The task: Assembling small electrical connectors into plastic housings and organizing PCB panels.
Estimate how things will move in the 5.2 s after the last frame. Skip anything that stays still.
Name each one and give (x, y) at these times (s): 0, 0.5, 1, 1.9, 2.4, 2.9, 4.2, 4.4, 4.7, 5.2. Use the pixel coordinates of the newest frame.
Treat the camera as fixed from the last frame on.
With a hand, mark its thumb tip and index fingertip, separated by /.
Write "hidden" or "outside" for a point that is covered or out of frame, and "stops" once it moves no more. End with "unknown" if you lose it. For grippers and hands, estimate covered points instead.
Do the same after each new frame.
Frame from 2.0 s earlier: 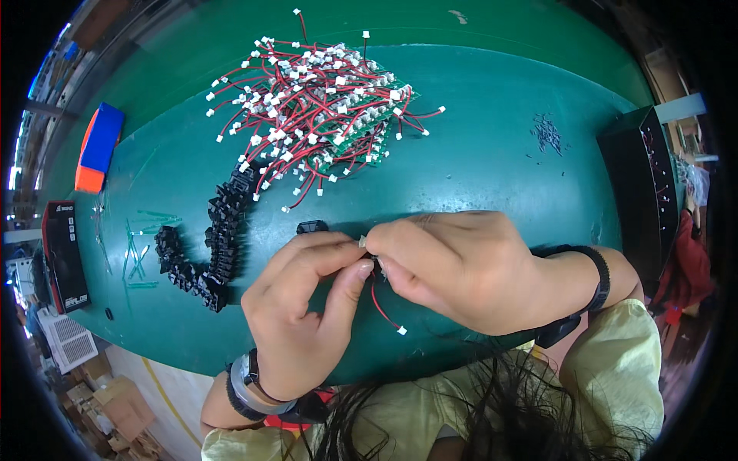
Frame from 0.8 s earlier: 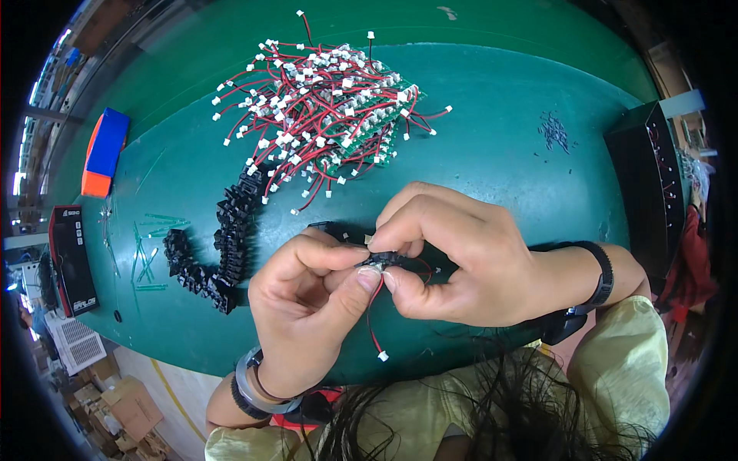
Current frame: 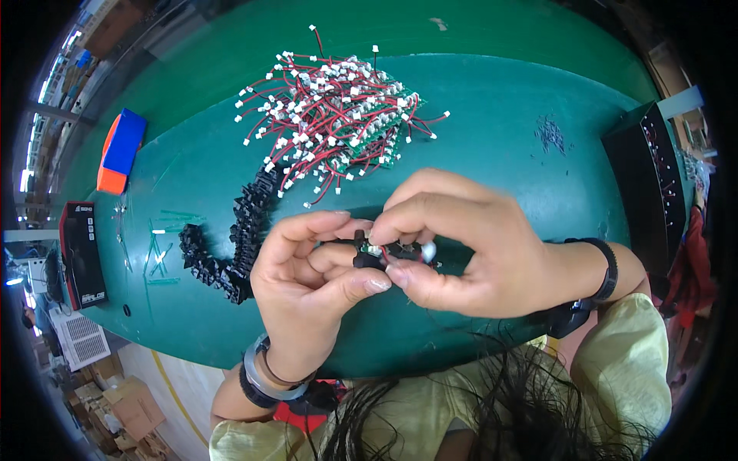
black plastic housing: (366, 256) (379, 258) (380, 265) (402, 308) (380, 259) (376, 257) (382, 289) (386, 284) hidden hidden
small circuit board with red wire: (375, 249) (391, 240) (385, 245) (393, 295) (381, 253) (386, 253) (375, 274) (382, 270) hidden hidden
left hand: (376, 277)/(342, 220) (376, 276)/(356, 241) (369, 273)/(358, 248) (395, 307)/(372, 288) (386, 292)/(336, 221) (383, 280)/(290, 204) (386, 302)/(354, 276) (391, 306)/(354, 259) (399, 294)/(393, 262) (383, 315)/(375, 297)
right hand: (402, 264)/(391, 241) (394, 247)/(401, 240) (395, 260)/(397, 250) (408, 292)/(386, 265) (412, 281)/(392, 237) (409, 250)/(396, 240) (394, 285)/(375, 248) (399, 281)/(376, 244) (652, 164)/(664, 134) (532, 183)/(528, 161)

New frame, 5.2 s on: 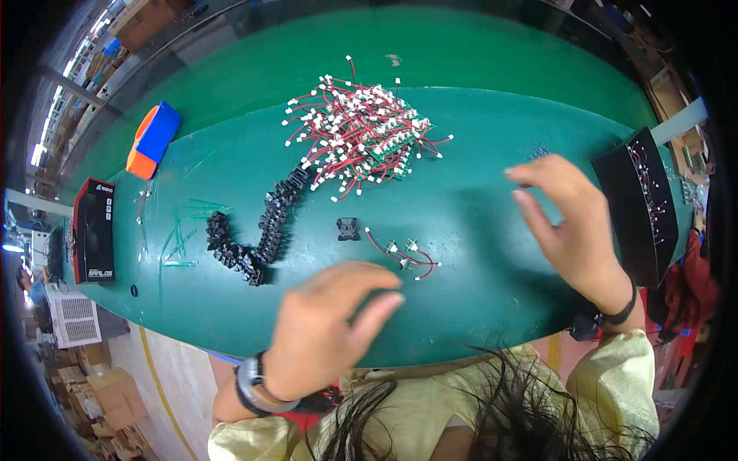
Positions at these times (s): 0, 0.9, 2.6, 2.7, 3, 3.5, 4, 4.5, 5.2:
black plastic housing: (347, 229) (351, 243) (391, 232) (392, 233) (394, 234) (388, 225) (386, 222) (394, 231) (395, 235)
small circuit board with red wire: (412, 248) (419, 256) (408, 212) (408, 212) (402, 216) (392, 232) (386, 227) (395, 235) (394, 238)
left hand: (391, 299)/(387, 282) (344, 253)/(340, 241) (389, 252)/(379, 211) (386, 254)/(377, 212) (394, 252)/(383, 212) (391, 252)/(384, 211) (377, 239)/(381, 206) (384, 249)/(390, 219) (386, 256)/(394, 225)
right hand: (523, 195)/(519, 175) (449, 260)/(423, 251) (427, 229)/(413, 218) (427, 228)/(414, 218) (422, 228)/(405, 194) (413, 242)/(391, 209) (412, 231)/(402, 206) (414, 240)/(421, 228) (404, 245)/(413, 231)

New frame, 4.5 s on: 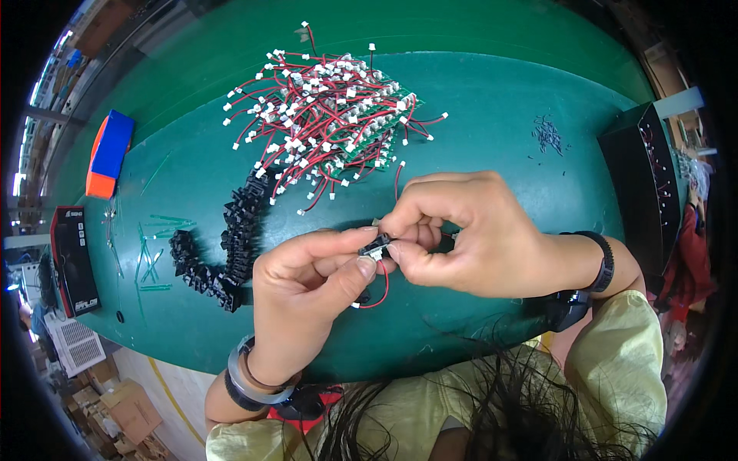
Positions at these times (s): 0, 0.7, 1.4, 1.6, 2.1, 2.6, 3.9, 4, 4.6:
black plastic housing: (361, 298) (361, 298) (361, 298) hidden hidden hidden (355, 295) (356, 290) (379, 244)
small circuit board with red wire: (398, 182) (398, 182) (398, 182) (398, 182) (398, 182) (398, 182) (398, 182) (407, 226) (398, 220)
left hand: (366, 266)/(370, 230) (370, 272)/(375, 235) (376, 270)/(356, 217) (380, 271)/(359, 223) (384, 271)/(371, 230) (362, 271)/(352, 227) (351, 306)/(336, 282) (357, 306)/(338, 282) (383, 266)/(370, 225)
right hand: (402, 252)/(409, 238) (389, 256)/(399, 240) (396, 249)/(375, 204) (394, 245)/(364, 200) (399, 250)/(364, 211) (415, 255)/(394, 227) (450, 229)/(441, 212) (432, 238)/(428, 219) (413, 247)/(409, 239)

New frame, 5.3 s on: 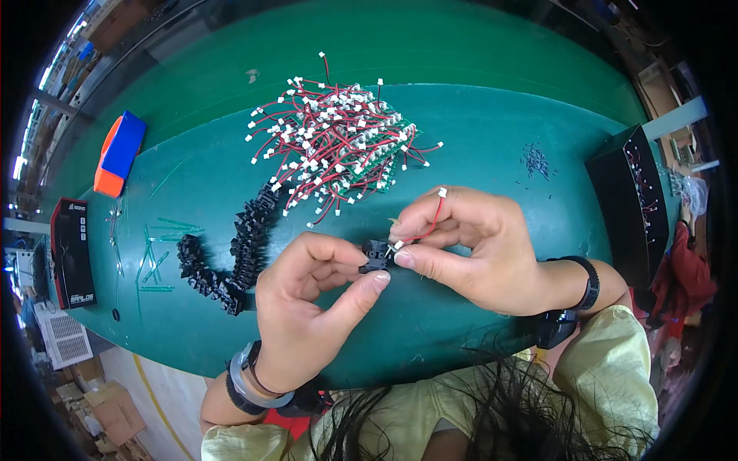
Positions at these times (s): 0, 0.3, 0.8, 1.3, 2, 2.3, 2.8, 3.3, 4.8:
black plastic housing: (376, 256) (377, 258) (380, 262) (373, 249) (359, 245) (376, 248) (388, 270) (367, 249) (379, 261)
small circuit board with red wire: (397, 247) (394, 257) (390, 264) (375, 263) (427, 342) (422, 323) (412, 286) (396, 245) (388, 253)
left hand: (381, 280)/(355, 250) (384, 282)/(369, 236) (391, 286)/(371, 245) (372, 275)/(364, 235) (362, 253)/(357, 218) (374, 266)/(371, 229) (389, 286)/(384, 240) (373, 270)/(350, 228) (388, 285)/(367, 240)
right hand: (404, 258)/(403, 233) (400, 260)/(403, 243) (404, 266)/(395, 237) (402, 267)/(381, 216) (451, 298)/(426, 288) (430, 342)/(419, 328) (409, 268)/(395, 250) (408, 251)/(398, 226) (410, 259)/(413, 243)

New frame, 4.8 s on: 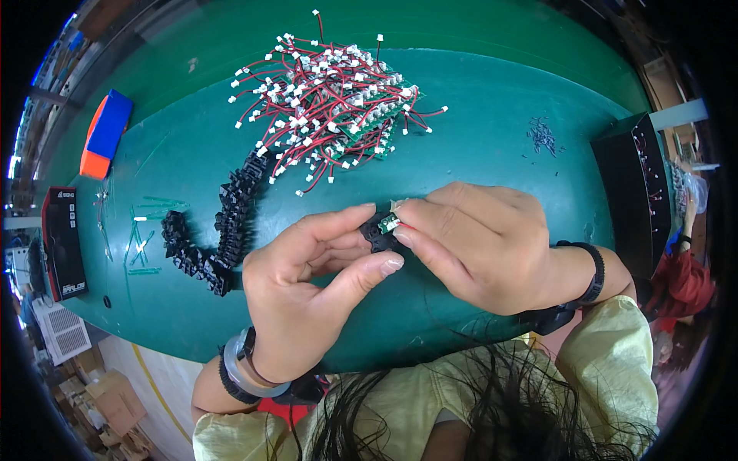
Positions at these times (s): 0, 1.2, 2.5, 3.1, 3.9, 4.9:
black plastic housing: (378, 233) (380, 223) (385, 229) (372, 232) (384, 258) hidden
small circuit board with red wire: (390, 224) (386, 233) (393, 233) (388, 228) (387, 242) hidden
left hand: (388, 261)/(365, 210) (372, 249)/(375, 207) (381, 255)/(385, 212) (382, 256)/(364, 196) (386, 280)/(359, 235) (363, 264)/(353, 233)
right hand: (412, 232)/(417, 214) (411, 233)/(389, 190) (398, 240)/(397, 215) (401, 237)/(393, 219) (408, 256)/(405, 192) (632, 202)/(638, 191)

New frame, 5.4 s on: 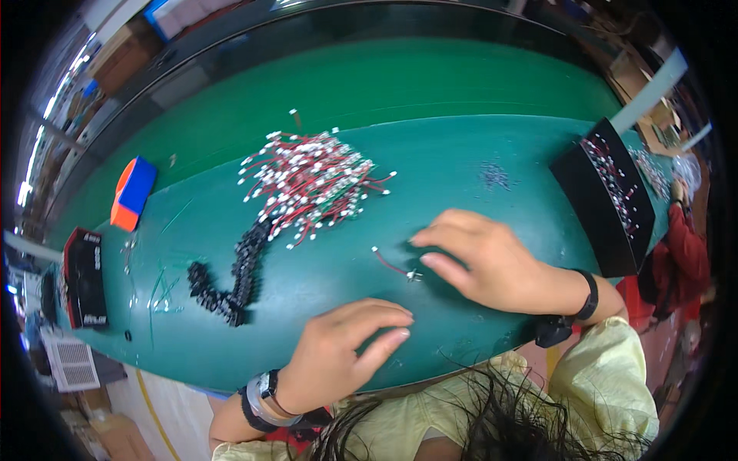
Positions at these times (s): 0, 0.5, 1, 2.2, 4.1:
small circuit board with red wire: (409, 274) (409, 274) (409, 274) (409, 274) (357, 276)
row of stacked black housings: (246, 271) (242, 259) (251, 306) (230, 297) (230, 297)
black plastic housing: hidden (268, 231) (313, 283) (324, 265) (340, 275)
left hand: (400, 335)/(403, 321) (277, 240)/(266, 219) (316, 294)/(314, 272) (324, 274)/(323, 257) (355, 294)/(306, 238)
right hand: (435, 259)/(425, 239) (394, 280)/(380, 264) (395, 285)/(381, 265) (444, 244)/(426, 222) (364, 284)/(361, 267)

